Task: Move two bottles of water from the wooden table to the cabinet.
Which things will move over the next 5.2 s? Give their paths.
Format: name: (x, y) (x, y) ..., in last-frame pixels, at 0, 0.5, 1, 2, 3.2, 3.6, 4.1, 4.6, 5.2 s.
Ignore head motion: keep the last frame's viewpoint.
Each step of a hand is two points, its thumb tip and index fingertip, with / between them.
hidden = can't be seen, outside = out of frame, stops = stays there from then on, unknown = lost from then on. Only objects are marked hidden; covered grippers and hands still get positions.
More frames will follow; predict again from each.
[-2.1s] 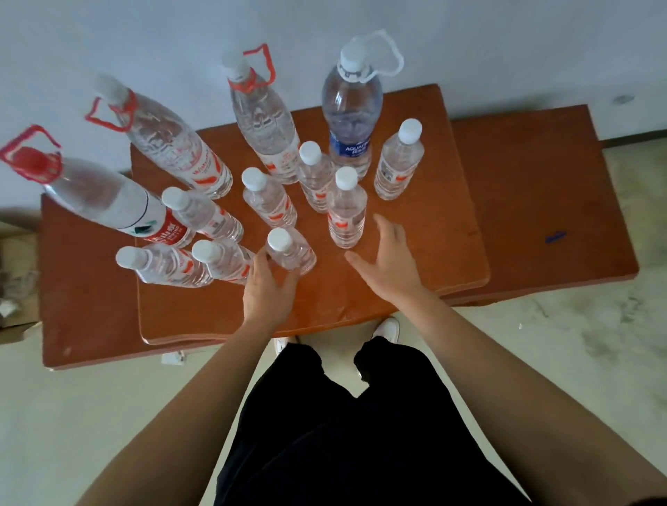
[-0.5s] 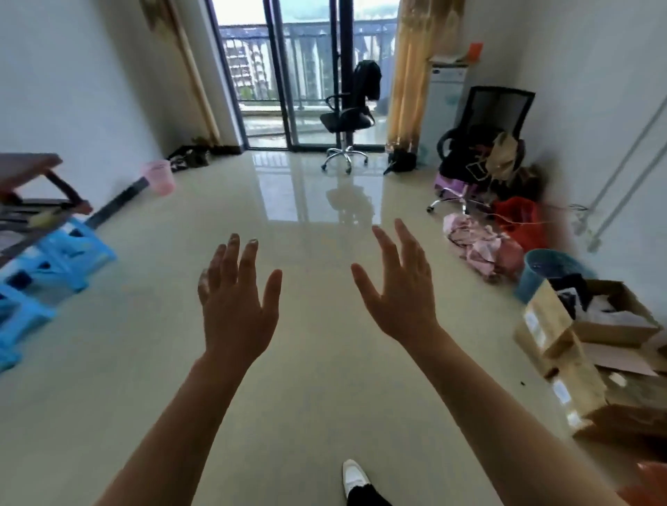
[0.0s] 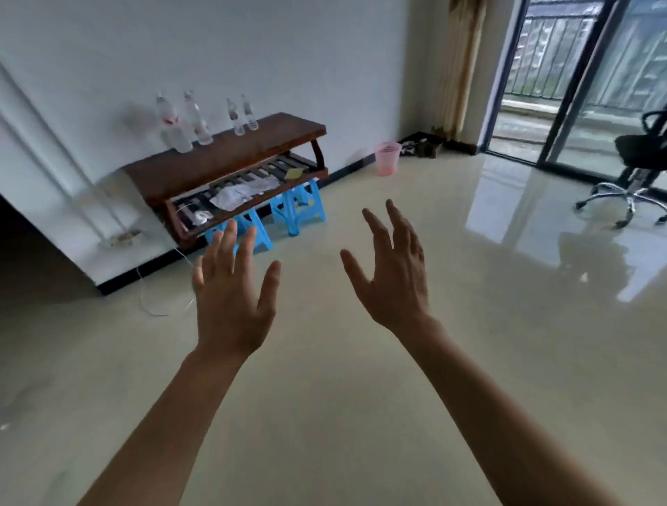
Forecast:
small water bottle with white cap: (236, 119) (236, 119) (236, 119) (236, 119) (231, 118) (227, 119) (200, 102) (165, 121) (180, 189)
small water bottle with white cap: (249, 114) (249, 114) (249, 114) (249, 114) (250, 110) (251, 111) (215, 96) (168, 111) (157, 178)
left hand: (271, 264)/(248, 231) (228, 153)/(214, 140) (270, 101)/(259, 92) (235, 84)/(225, 81) (236, 118)/(221, 112) (231, 118)/(218, 112) (204, 109)/(192, 92) (180, 127)/(163, 115) (201, 185)/(183, 179)
right hand: (348, 252)/(369, 211) (275, 156)/(285, 130) (295, 94)/(305, 81) (255, 81)/(260, 69) (246, 117)/(253, 105) (249, 117)/(252, 106) (219, 101)/(215, 91) (182, 119)/(164, 98) (170, 178)/(139, 160)

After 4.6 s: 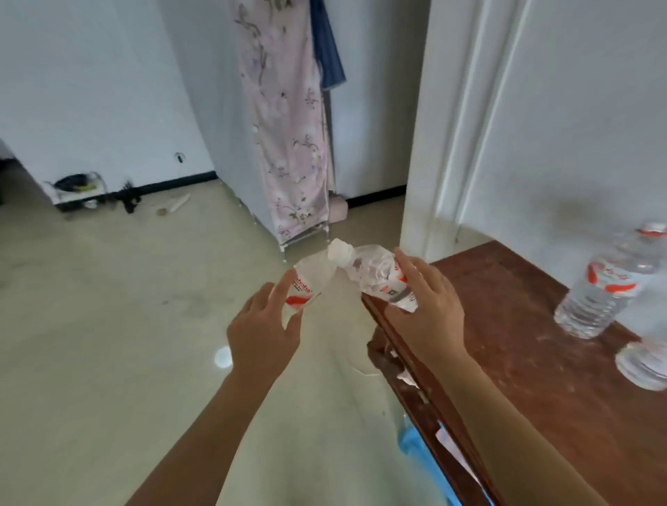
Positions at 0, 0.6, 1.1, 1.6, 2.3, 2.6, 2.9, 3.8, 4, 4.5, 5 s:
small water bottle with white cap: (308, 280) outside outside outside outside outside outside outside outside outside outside
small water bottle with white cap: (377, 273) (13, 316) outside outside outside outside outside outside outside outside outside
left hand: (300, 312)/(290, 272) outside outside outside outside outside outside outside outside outside outside
right hand: (390, 307)/(400, 252) (63, 331)/(20, 284) outside outside outside outside outside outside outside outside outside

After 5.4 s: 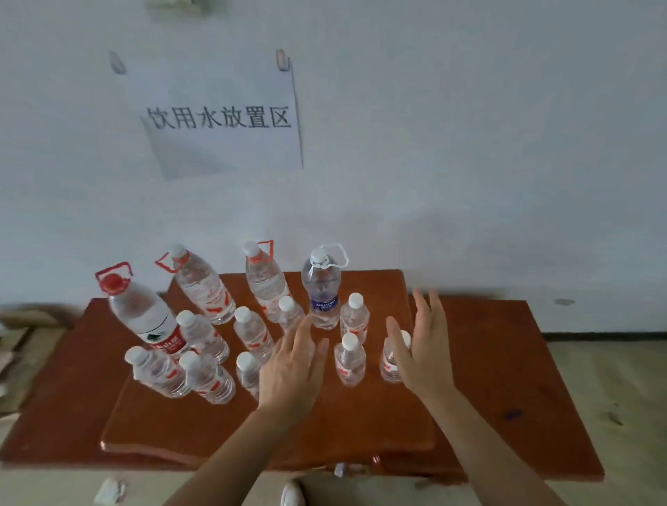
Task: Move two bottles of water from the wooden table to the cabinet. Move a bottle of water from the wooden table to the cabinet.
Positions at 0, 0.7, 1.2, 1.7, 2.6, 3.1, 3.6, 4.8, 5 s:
right hand: (394, 317)/(418, 287) outside unknown

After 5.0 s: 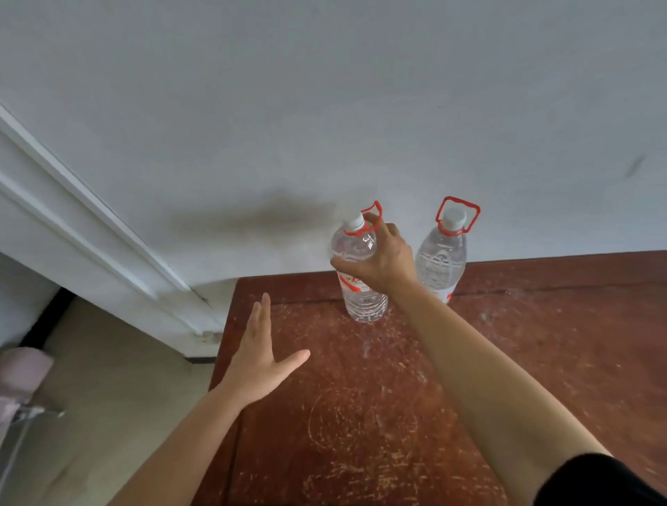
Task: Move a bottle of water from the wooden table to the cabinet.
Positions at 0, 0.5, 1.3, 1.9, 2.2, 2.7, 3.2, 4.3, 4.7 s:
wide large water bottle with red handle: (360, 271) (405, 339) (405, 397) (390, 401) (390, 400) (360, 403) outside hidden hidden
left hand: (311, 350)/(265, 291) (375, 388)/(361, 299) (369, 429)/(375, 366) (371, 440)/(373, 358) (378, 435)/(375, 354) (346, 451)/(336, 388) outside unknown
right hand: (335, 260)/(360, 217) (405, 327)/(434, 304) (458, 398)/(456, 400) (421, 437)/(419, 365) (408, 441)/(414, 363) (389, 432)/(382, 370) outside unknown

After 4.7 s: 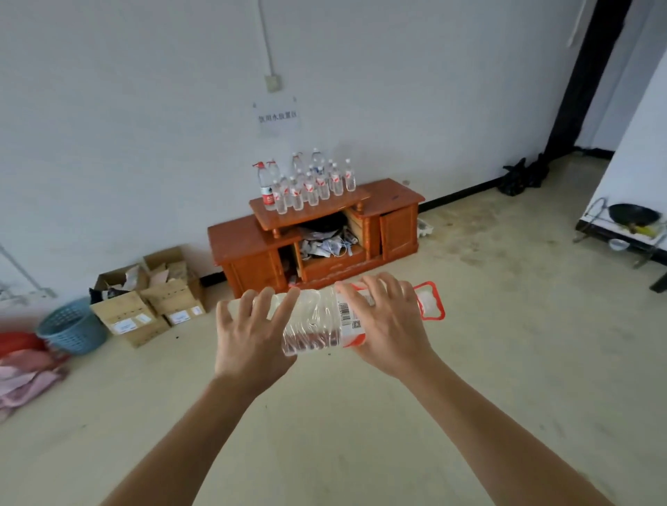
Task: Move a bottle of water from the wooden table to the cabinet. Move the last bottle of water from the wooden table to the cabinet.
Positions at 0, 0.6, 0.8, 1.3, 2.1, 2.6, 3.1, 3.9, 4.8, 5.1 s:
wide large water bottle with red handle: (324, 318) (300, 203) (311, 186) (328, 152) (334, 132) (353, 147) (361, 159) (346, 160) stops
left hand: (287, 359)/(287, 295) (284, 228)/(282, 197) (300, 211)/(296, 182) (319, 170)/(315, 152) (328, 149)/(321, 137) (348, 158)/(341, 149) (360, 171)/(352, 170) (342, 167)/(345, 172) (301, 139)/(292, 140) (292, 147)/(279, 150)
right hand: (344, 343)/(346, 286) (317, 223)/(312, 191) (325, 205)/(323, 177) (336, 167)/(335, 146) (340, 141)/(346, 122) (362, 139)/(362, 146) (361, 150)/(362, 149) (341, 151)/(344, 154) (316, 132)/(313, 125) (297, 143)/(286, 136)

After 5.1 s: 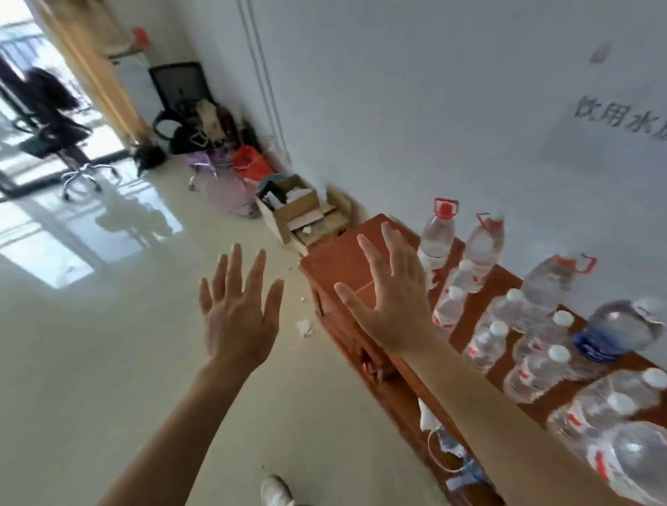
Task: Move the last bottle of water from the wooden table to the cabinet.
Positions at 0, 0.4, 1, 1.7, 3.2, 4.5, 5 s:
left hand: (278, 284)/(263, 255) outside outside outside outside outside outside
right hand: (341, 283)/(364, 235) outside outside outside outside outside outside

